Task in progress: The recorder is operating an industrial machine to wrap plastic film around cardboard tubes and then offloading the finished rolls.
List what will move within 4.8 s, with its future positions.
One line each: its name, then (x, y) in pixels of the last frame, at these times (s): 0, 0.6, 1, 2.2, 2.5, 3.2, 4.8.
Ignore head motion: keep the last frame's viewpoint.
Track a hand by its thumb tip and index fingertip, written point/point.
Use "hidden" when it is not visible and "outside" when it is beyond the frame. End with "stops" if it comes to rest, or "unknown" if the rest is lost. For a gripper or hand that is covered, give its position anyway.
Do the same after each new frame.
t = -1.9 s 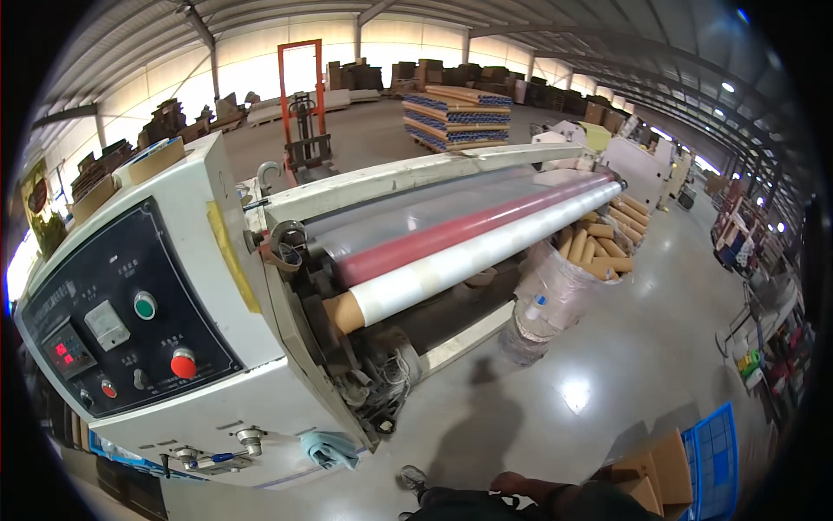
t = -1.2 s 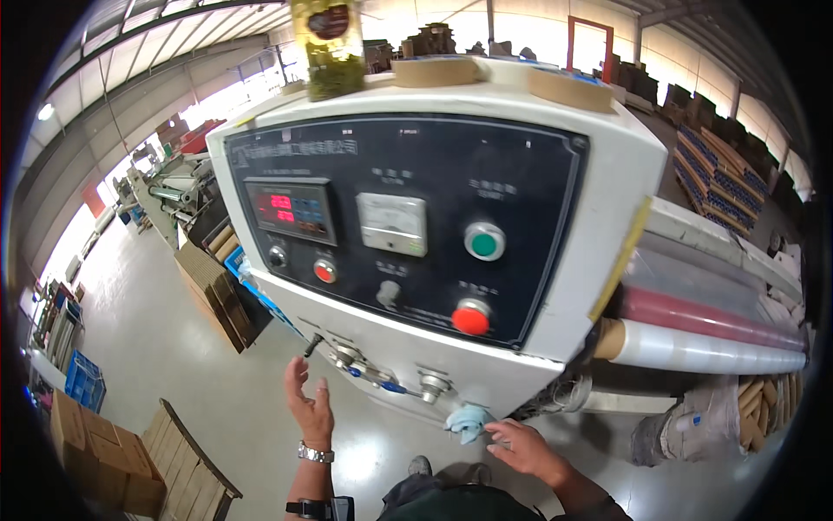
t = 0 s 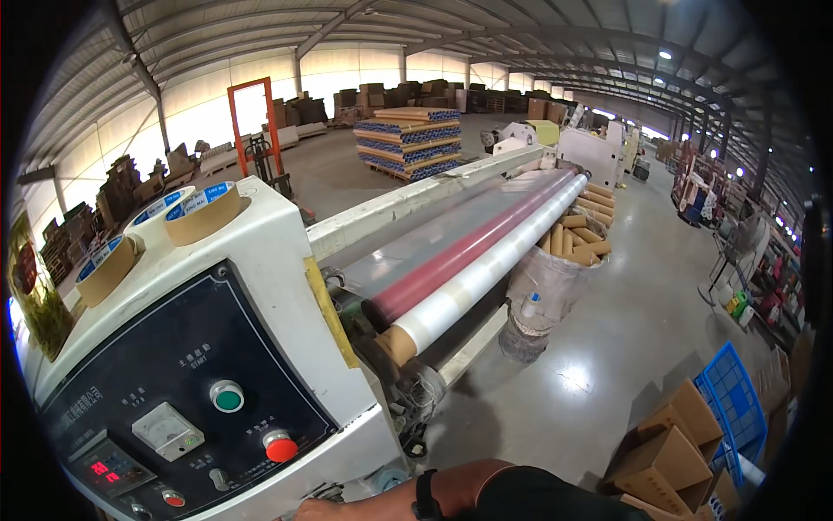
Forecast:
white film-wrapped roll: (501, 259) (501, 259) (501, 259) (527, 236) (531, 229) (519, 237) (483, 287)
left hand: outside/(280, 520) outside outside (467, 365)/(454, 332) (465, 314)/(456, 276) (495, 297)/(475, 269) (370, 337)/(361, 334)
right hand: outside outside outside (537, 385)/(532, 383) (559, 334)/(555, 332) (531, 252)/(511, 236) (411, 299)/(407, 301)

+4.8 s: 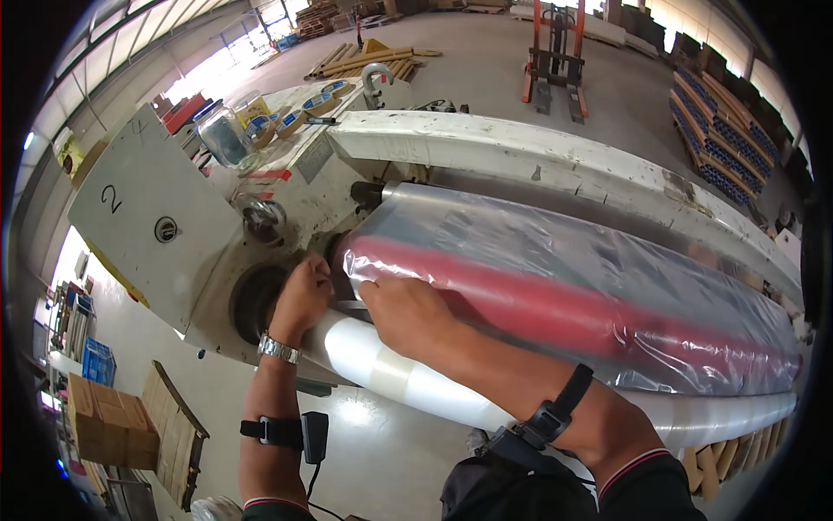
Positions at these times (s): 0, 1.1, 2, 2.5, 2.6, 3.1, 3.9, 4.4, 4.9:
white film-wrapped roll: (488, 404) (662, 423) (606, 418) (573, 415) (563, 422) (624, 432) hidden hidden hidden
small metal cutting blade: hidden hidden (721, 225) (704, 215) (704, 215) hidden hidden hidden hidden
clear plastic film sheet: (560, 280) (538, 261) stops
left hand: (328, 285)/(323, 274) (481, 398)/(448, 365) (401, 382)/(410, 355) (296, 339)/(317, 318) (282, 341)/(304, 321) (335, 333)/(331, 319) (676, 398)/(659, 367) (730, 405)/(733, 395) unknown
right hand: (379, 305)/(376, 300) (770, 396)/(769, 394) (725, 240)/(720, 230) (720, 418)/(734, 382) (708, 440)/(725, 399) (712, 443)/(706, 408) unknown

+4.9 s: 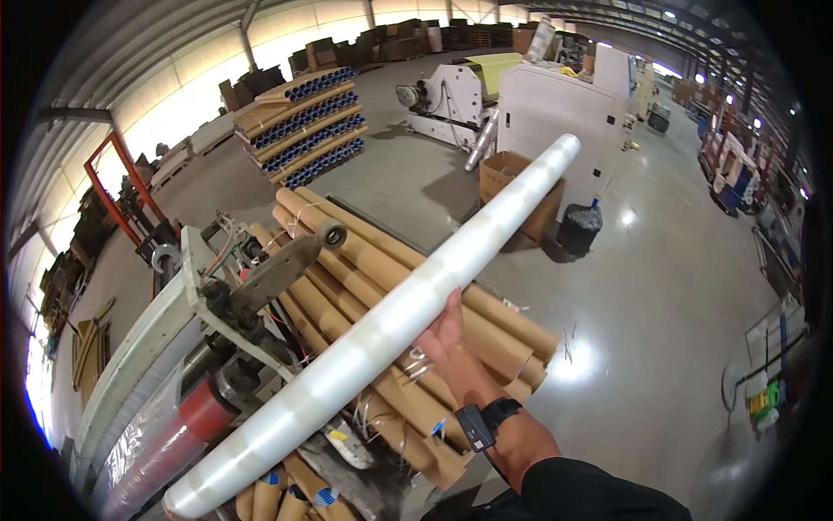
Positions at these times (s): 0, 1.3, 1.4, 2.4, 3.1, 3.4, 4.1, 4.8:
white film-wrapped roll: (404, 313) (761, 256) (797, 305) hidden hidden hidden hidden hidden
long brown cardboard tube: hidden hidden hidden hidden hidden hidden (424, 419) (477, 433)
left hand: (186, 495)/(175, 487) (774, 314)/(768, 287) (786, 375)/(787, 342) outside unknown
right hand: (459, 286)/(425, 279) (701, 406)/(709, 374) (694, 440)/(721, 416) unknown

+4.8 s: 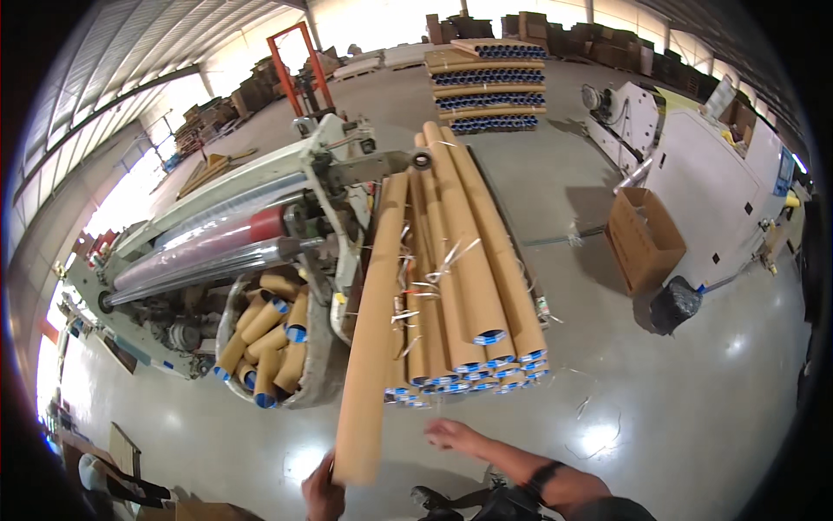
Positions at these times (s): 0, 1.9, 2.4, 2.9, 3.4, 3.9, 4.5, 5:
long brown cardboard tube: (375, 313) (365, 233) (188, 263) (188, 263) (167, 273) (152, 285) (121, 297) (112, 302)
short brown cardboard tube: hidden (234, 319) (261, 374) (256, 331) (361, 261) (251, 268) (249, 276) (249, 276)
left hand: (347, 477)/(339, 454) (292, 253)/(299, 253) (270, 387)/(253, 379) (226, 347)/(224, 324) (184, 287)/(180, 268) (177, 295)/(169, 274) (143, 376)/(136, 370) (103, 344)/(95, 345)
right hand: (425, 434)/(419, 427) (614, 199)/(610, 200) (260, 326)/(262, 321) (257, 361)/(234, 334) (347, 275)/(341, 235) (210, 292)/(204, 268) (157, 298)/(154, 278) (125, 305)/(125, 290)

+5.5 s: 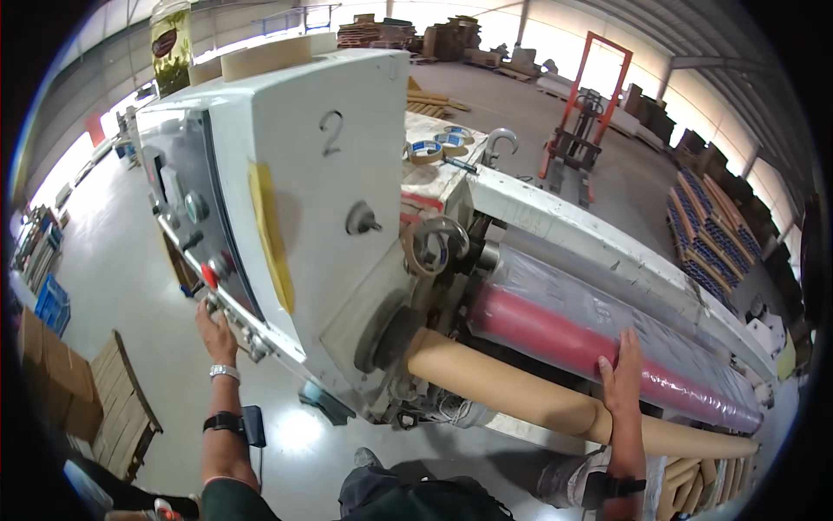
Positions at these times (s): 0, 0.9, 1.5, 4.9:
clear plastic film sheet: (618, 332) (632, 317) (621, 315) (618, 324)
blue-handled valve lever: hidden (232, 331) (206, 348) hidden
left hand: (218, 312)/(205, 297) (209, 307)/(217, 301) (182, 271)/(166, 237) (374, 448)/(382, 442)
right hand: (603, 361)/(626, 331) (606, 365)/(625, 344) (598, 365)/(621, 343) outside

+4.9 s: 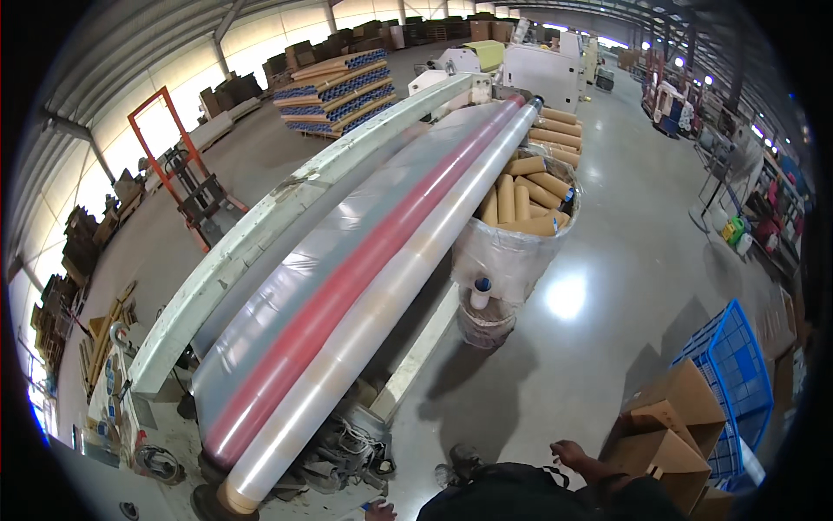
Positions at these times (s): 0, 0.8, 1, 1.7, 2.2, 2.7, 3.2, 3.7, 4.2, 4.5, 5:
left hand: (394, 511)/(388, 503) (466, 458)/(457, 453) (477, 447)/(464, 444) (483, 386)/(479, 392) (494, 383)/(482, 389) (526, 373)/(516, 381) (515, 388)/(506, 390) (504, 413)/(501, 413) (527, 377)/(521, 382) (555, 384)/(550, 393) (552, 401)/(547, 408)
right hand: (550, 447)/(550, 454) (608, 408)/(603, 415) (614, 403)/(610, 411) (613, 362)/(610, 368) (601, 313)/(600, 320) (590, 282)/(591, 292) (581, 291)/(580, 298) (577, 289)/(577, 299) (593, 290)/(594, 299) (588, 284)/(590, 293) (577, 289)/(578, 295)

